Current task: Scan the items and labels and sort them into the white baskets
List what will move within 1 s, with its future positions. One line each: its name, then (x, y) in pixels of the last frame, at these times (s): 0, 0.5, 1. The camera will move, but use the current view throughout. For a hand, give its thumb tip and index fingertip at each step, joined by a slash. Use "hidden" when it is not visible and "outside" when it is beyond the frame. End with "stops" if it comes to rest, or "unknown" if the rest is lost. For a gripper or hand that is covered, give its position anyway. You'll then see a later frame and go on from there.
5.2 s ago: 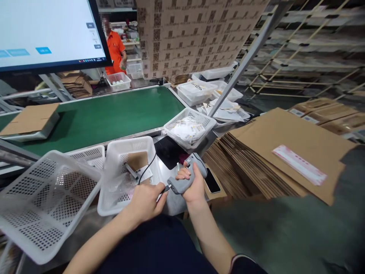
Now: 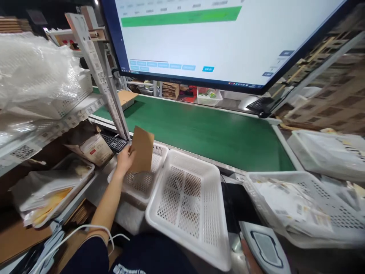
brown cardboard piece: (141, 150) (192, 193) (192, 193)
left hand: (135, 152)/(134, 151) (152, 162)/(149, 164) (148, 170)/(151, 171)

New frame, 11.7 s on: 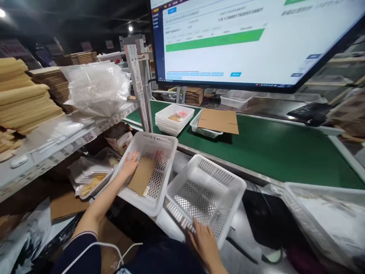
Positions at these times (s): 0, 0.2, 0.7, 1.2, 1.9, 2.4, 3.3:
gray barcode scanner: (244, 246) (244, 246) (244, 246) (239, 241) (222, 217) (229, 241) (227, 241)
brown cardboard piece: (141, 176) (141, 176) (141, 176) (141, 176) (141, 176) (147, 172) (213, 199)
white shipping label: hidden hidden (172, 172) (201, 198) (198, 192) (203, 205) (203, 205)
white plastic basket: (204, 196) (207, 202) (196, 198) stops
small clear plastic packet: hidden hidden hidden hidden hidden (158, 192) (145, 191)
left hand: (134, 165)/(138, 166) (136, 168)/(138, 168) (161, 162)/(155, 155) (195, 188)/(186, 178) (193, 187)/(187, 178) (164, 174)/(158, 161) (150, 193)/(143, 182)
right hand: (192, 230)/(192, 218) (204, 246)/(204, 239) (211, 239)/(212, 248) (244, 247)/(236, 229) (234, 232)/(227, 223) (240, 257)/(229, 243) (233, 250)/(226, 241)

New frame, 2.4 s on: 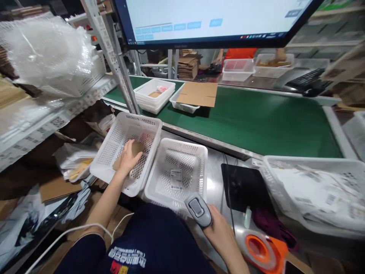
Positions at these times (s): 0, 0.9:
brown cardboard piece: (129, 155) (189, 175)
small clear plastic packet: (136, 172) (125, 172)
left hand: (142, 155)/(137, 143) (131, 173)/(125, 165)
right hand: (205, 221)/(199, 211) (199, 217)/(195, 210)

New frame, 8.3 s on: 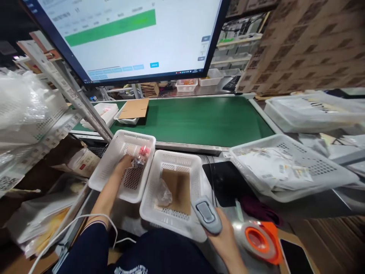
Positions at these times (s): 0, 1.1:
gray barcode scanner: (206, 215) (188, 210)
small packet with barcode label: (137, 161) (182, 191)
left hand: (134, 162)/(133, 162) (146, 154)/(141, 152)
right hand: (205, 222)/(203, 214) (201, 223)/(192, 210)

